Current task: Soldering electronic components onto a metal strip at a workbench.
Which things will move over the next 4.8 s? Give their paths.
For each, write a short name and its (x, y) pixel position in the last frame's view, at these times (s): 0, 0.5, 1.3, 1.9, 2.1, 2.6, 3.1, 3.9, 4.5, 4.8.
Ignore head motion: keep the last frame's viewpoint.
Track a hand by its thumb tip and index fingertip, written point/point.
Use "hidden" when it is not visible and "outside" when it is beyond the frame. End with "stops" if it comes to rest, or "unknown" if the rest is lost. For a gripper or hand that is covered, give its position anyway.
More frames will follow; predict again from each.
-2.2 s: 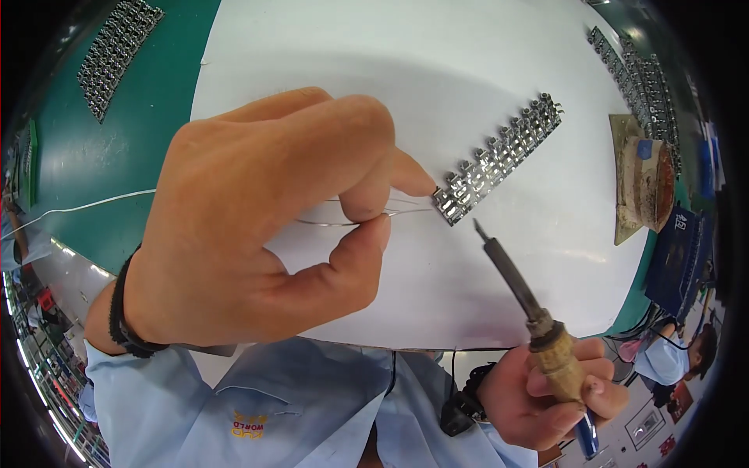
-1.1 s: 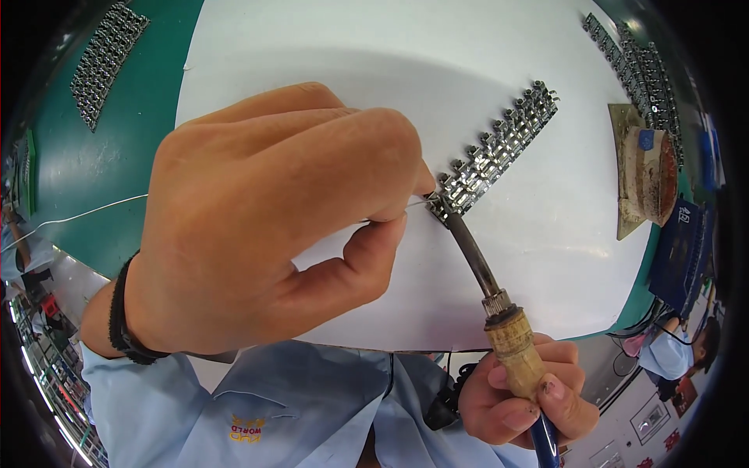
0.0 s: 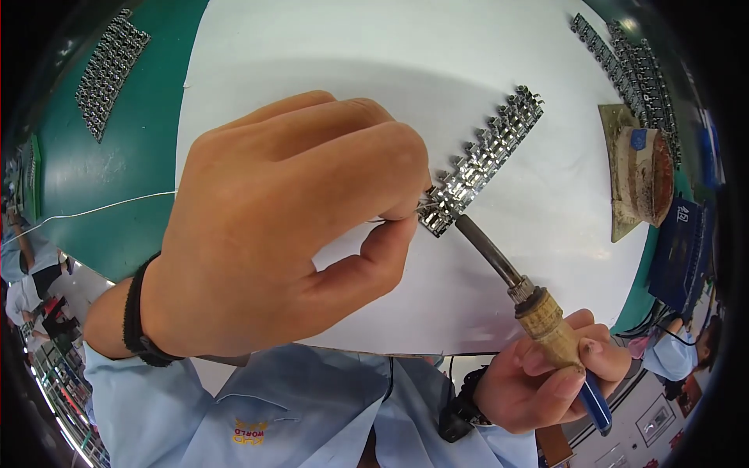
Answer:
soldering iron with wooden and blue handle: (535, 308) (531, 300) (529, 317) (521, 310) (532, 326) (587, 278) (584, 272) (521, 326) (514, 319) (511, 318)
long thin solder wire: (152, 195) (155, 211) (160, 198) (167, 173) (168, 174) (170, 254) (87, 268) (158, 178) (176, 175) (173, 199)
left hand: (360, 212)/(359, 228) (361, 211)/(365, 226) (387, 203)/(389, 218) (389, 192)/(395, 205) (386, 189)/(388, 199) (424, 308)/(429, 300) (397, 316)/(406, 311) (389, 193)/(396, 205) (401, 195)/(412, 204) (413, 203)/(431, 215)
right hand: (579, 383)/(591, 338) (578, 371)/(590, 329) (548, 399)/(577, 360) (545, 399)/(580, 358) (544, 409)/(579, 368) (524, 383)/(562, 374) (494, 364)/(538, 345) (544, 401)/(549, 359) (551, 383)/(488, 362) (546, 382)/(489, 362)

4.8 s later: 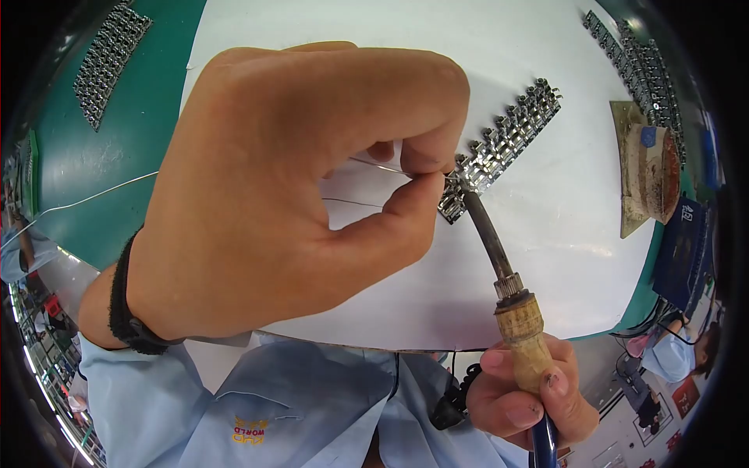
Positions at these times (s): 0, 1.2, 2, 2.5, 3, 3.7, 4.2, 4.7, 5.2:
soldering iron with wooden and blue handle: (516, 311) (538, 295) (537, 284) (552, 304) (533, 297) (524, 292) (562, 298) (549, 289) (539, 286)
long thin solder wire: (143, 177) (121, 143) (118, 134) (104, 149) (148, 152) (141, 142) (74, 149) (76, 134) (88, 138)
left hand: (408, 179)/(428, 190) (357, 154)/(366, 152) (382, 135)/(384, 138) (362, 137)/(364, 141) (397, 151)/(413, 155) (410, 144)/(424, 146) (328, 43)/(332, 36) (335, 91)/(336, 73) (347, 130)/(355, 100)
right hand: (553, 381)/(491, 358) (584, 404)/(600, 385) (600, 368)/(593, 350) (588, 409)/(594, 372) (585, 353)/(523, 345) (566, 340)/(532, 328) (600, 367)/(577, 333) (584, 374)/(593, 348) (576, 382)/(603, 344)

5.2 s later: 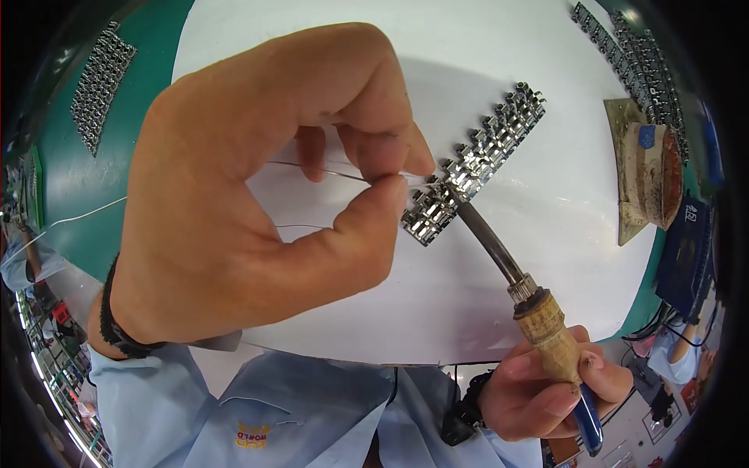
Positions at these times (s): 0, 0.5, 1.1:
soldering iron with wooden and blue handle: (536, 311) (532, 304) (521, 301)
long thin solder wire: (115, 202) (118, 192) (95, 182)
left hand: (367, 185)/(376, 163) (357, 177)/(365, 162) (332, 162)/(339, 156)
right hand: (564, 396)/(592, 361) (555, 404)/(593, 357) (550, 412)/(591, 358)

